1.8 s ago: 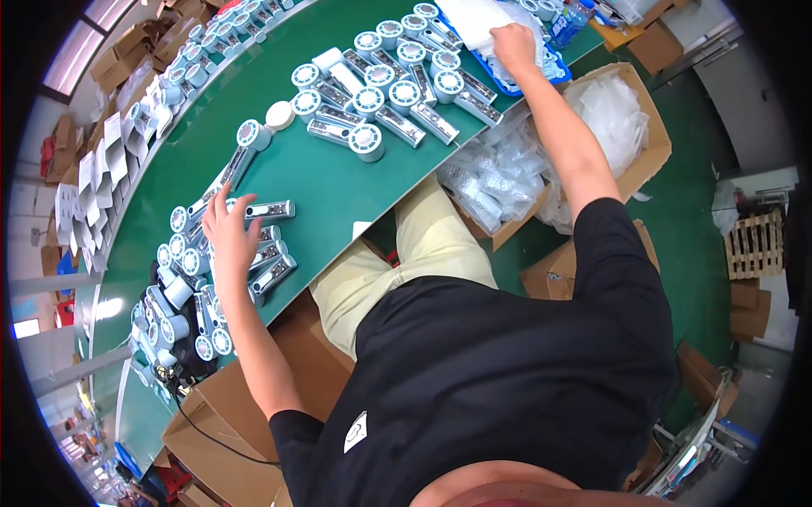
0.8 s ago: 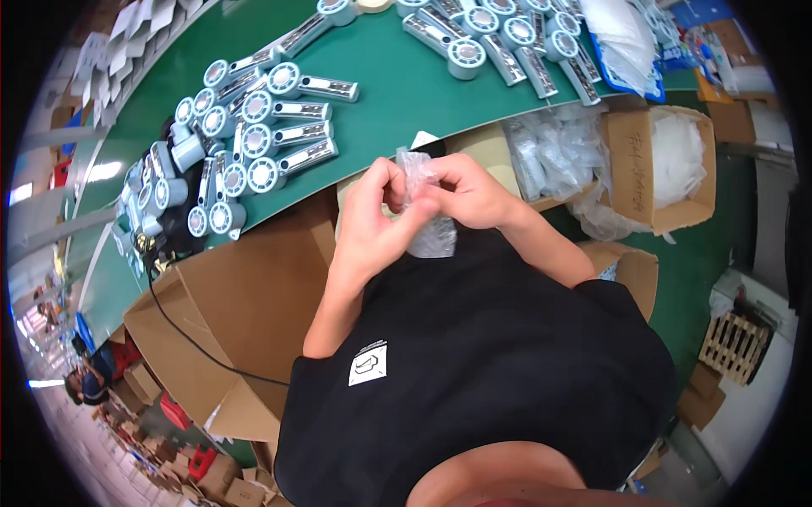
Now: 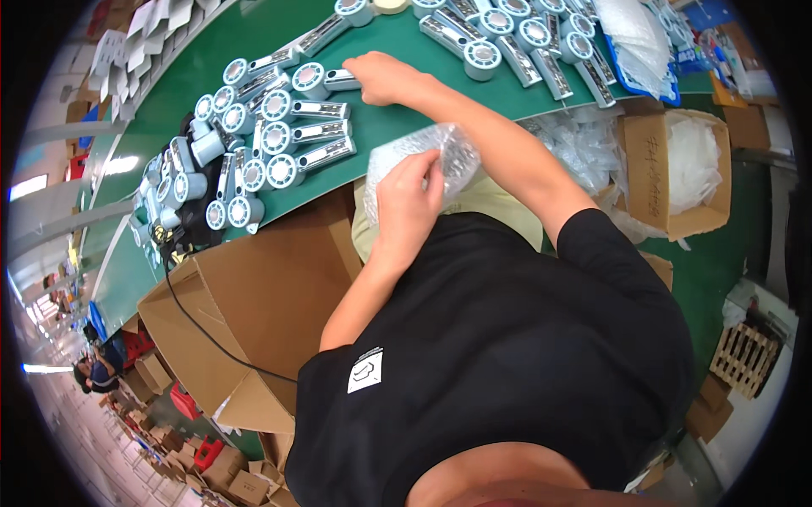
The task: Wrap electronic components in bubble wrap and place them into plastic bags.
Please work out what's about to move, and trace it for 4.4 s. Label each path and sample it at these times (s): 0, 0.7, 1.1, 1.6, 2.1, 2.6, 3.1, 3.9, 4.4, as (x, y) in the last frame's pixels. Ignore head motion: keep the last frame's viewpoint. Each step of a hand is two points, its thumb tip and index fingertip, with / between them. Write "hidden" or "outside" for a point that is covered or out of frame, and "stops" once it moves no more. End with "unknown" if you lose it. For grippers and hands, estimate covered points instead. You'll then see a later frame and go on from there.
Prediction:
bubble wrap pouch: (425, 167) (418, 72) (419, 78) (402, 95) (426, 155) (474, 148) (532, 174) hidden hidden
light blue handheld fan: (330, 80) (511, 119) (485, 128) (483, 115) (480, 139) (484, 147) (532, 179) hidden hidden
light blue handheld fan: (335, 25) (335, 25) (335, 25) (335, 25) (335, 25) (335, 25) (335, 25) (335, 25) (351, 31)
left hand: (434, 174)/(434, 155) (439, 104)/(446, 90) (444, 103)/(446, 91) (453, 121)/(454, 105) (452, 134)/(464, 114) (480, 132)/(471, 115) (501, 193)/(503, 164) (314, 97)/(317, 89) (360, 46)/(345, 35)
right hand: (370, 91)/(355, 78) (520, 161)/(527, 128) (507, 160)/(505, 127) (517, 143)/(505, 109) (533, 133)/(501, 110) (520, 150)/(512, 97) (561, 168)/(563, 155) (570, 144)/(567, 139) (516, 104)/(521, 85)

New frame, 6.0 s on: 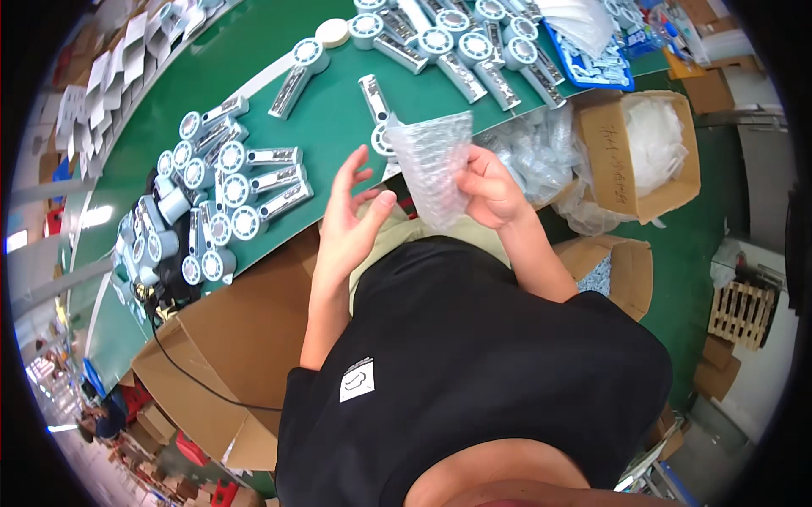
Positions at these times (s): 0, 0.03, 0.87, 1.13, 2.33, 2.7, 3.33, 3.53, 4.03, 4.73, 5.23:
bubble wrap pouch: (434, 165) (433, 168) (272, 231) (317, 140) (334, 141) (324, 157) (351, 121) (347, 127) (351, 125) (381, 135) (392, 144)
light blue handheld fan: (379, 114) (379, 114) (370, 123) (383, 105) (428, 152) (408, 152) (406, 145) (410, 137) (403, 143) (368, 159) (391, 150)
left hand: (388, 196)/(368, 151) (388, 197)/(367, 156) (301, 259)/(278, 248) (380, 148)/(371, 149) (379, 150)/(377, 144) (395, 155)/(395, 145) (387, 148)/(387, 141) (391, 159)/(391, 151) (395, 157)/(390, 140) (323, 169)/(345, 130) (362, 153)/(361, 134)
right hand: (463, 167)/(444, 146) (456, 178)/(433, 157) (403, 152)/(399, 126) (394, 137)/(399, 102) (452, 164)/(438, 142) (426, 156)/(414, 137) (414, 164)/(420, 120) (425, 149)/(438, 108) (404, 165)/(419, 105) (396, 176)/(397, 139) (423, 125)/(416, 121)

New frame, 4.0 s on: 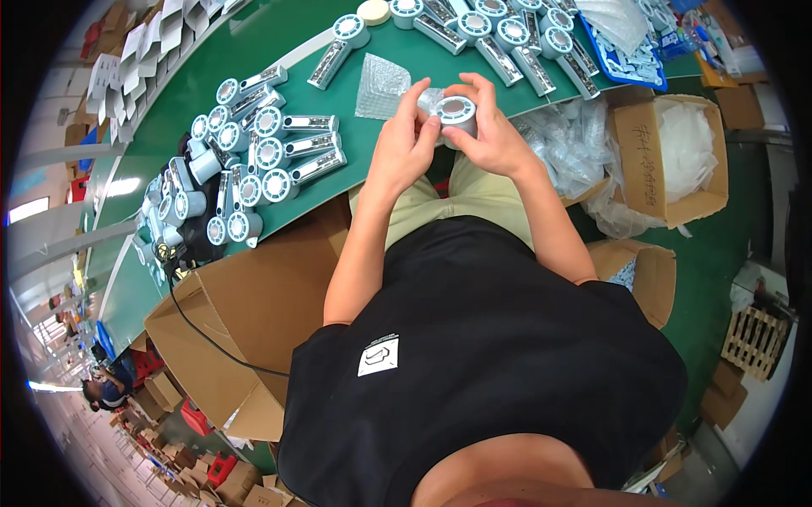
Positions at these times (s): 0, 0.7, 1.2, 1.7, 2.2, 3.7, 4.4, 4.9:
bubble wrap pouch: (396, 93) (426, 100) (436, 109) (465, 112) (502, 148) (562, 87) hidden hidden
light blue handheld fan: (447, 112) (413, 117) (436, 111) (464, 112) (514, 149) (567, 86) hidden hidden
left hand: (437, 127)/(432, 111) (366, 127)/(390, 95) (407, 114)/(406, 97) (428, 121)/(437, 126) (457, 148)/(465, 162) (453, 167)/(456, 179) (399, 150)/(406, 159) (395, 173)/(405, 179)
right hand: (445, 137)/(464, 79) (437, 141)/(441, 105) (467, 94)/(461, 90) (493, 103)/(487, 97) (532, 144)/(529, 145) (567, 98)/(571, 104) (629, 75)/(630, 68) (613, 15)/(613, 16)

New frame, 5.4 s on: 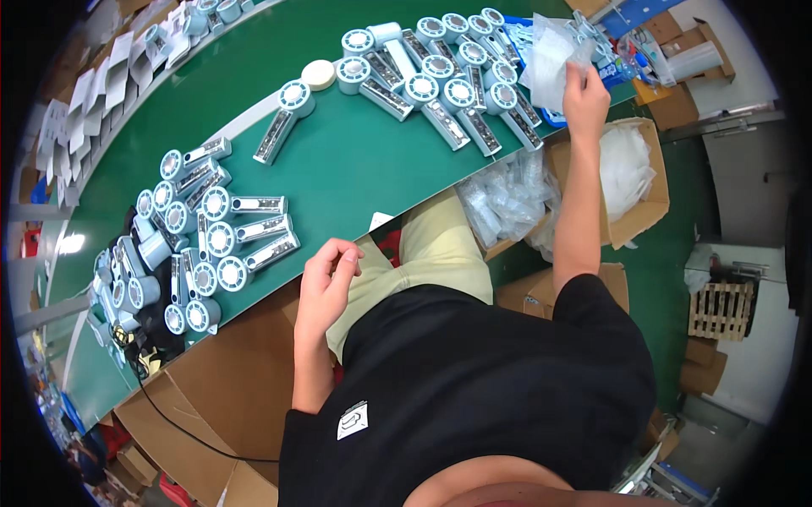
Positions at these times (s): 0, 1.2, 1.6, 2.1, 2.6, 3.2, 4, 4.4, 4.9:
bubble wrap pouch: (552, 66) (394, 226) (345, 232) (325, 238) (186, 298) (339, 162) (347, 159) (363, 217) (414, 250)
light blue handheld fan: (242, 204) (242, 204) (242, 204) (242, 204) (241, 199) (441, 166) (414, 188) (435, 197) (458, 226)
left hand: (354, 253)/(362, 256) (346, 251)/(337, 234) (373, 243)/(355, 239) (313, 261)/(308, 258) (202, 299)/(188, 306) (392, 167)/(393, 156) (415, 184)/(419, 168) (381, 197)/(384, 166) (418, 213)/(429, 201)
right hand: (567, 69)/(573, 77) (449, 186)/(443, 182) (384, 252)/(382, 244) (379, 248)/(367, 237) (259, 209)/(262, 198) (446, 188)/(443, 167) (426, 202)/(421, 176) (459, 199)/(447, 178) (486, 223)/(467, 202)

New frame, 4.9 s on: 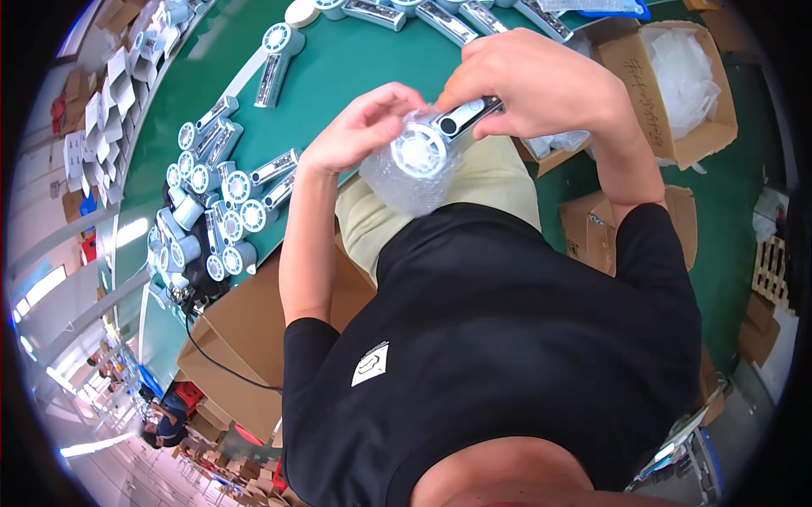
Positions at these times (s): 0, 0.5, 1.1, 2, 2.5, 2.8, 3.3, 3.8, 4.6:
bubble wrap pouch: (409, 165) (433, 179) (425, 157) (447, 164) (497, 118) (605, 106) hidden hidden hidden
light blue handheld fan: (447, 129) (472, 155) (446, 149) (477, 140) (511, 126) (603, 108) hidden hidden hidden
light blue handheld fan: (275, 199) (275, 199) (275, 199) (275, 199) (275, 199) (275, 199) (275, 199) (286, 195) (358, 124)
left hand: (410, 123)/(423, 108) (431, 145)/(433, 141) (418, 117)/(415, 107) (441, 151)/(438, 117) (468, 163)/(453, 110) (366, 170)/(364, 152) (276, 215)/(268, 202) (282, 213)/(256, 196) (344, 140)/(317, 124)
right hand: (493, 124)/(461, 101) (527, 153)/(489, 117) (480, 151)/(456, 118) (458, 126)/(450, 139) (548, 100)/(539, 106) (627, 91)/(618, 93) (552, 57)/(547, 57) (467, 135)/(474, 142) outside

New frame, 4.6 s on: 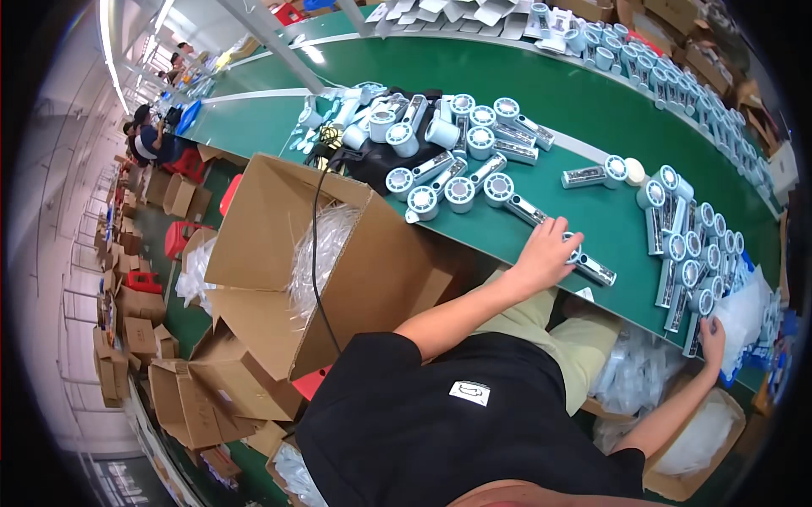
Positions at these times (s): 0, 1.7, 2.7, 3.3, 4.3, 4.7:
bubble wrap pouch: (740, 317) (555, 297) (559, 268) (696, 282) (619, 236) (629, 237)
light blue handheld fan: (584, 262) (593, 262) (589, 256) (669, 294) (611, 297) (623, 297)
left hand: (568, 257)/(576, 233) (502, 299)/(511, 274) (548, 270)/(549, 265) (654, 265)/(659, 261) (611, 258)/(616, 256) (613, 249)/(619, 243)
right hand: (709, 321)/(713, 316) (593, 300)/(594, 286) (602, 266)/(610, 248) (650, 313)/(668, 304) (606, 314)/(622, 300) (617, 321)/(632, 306)

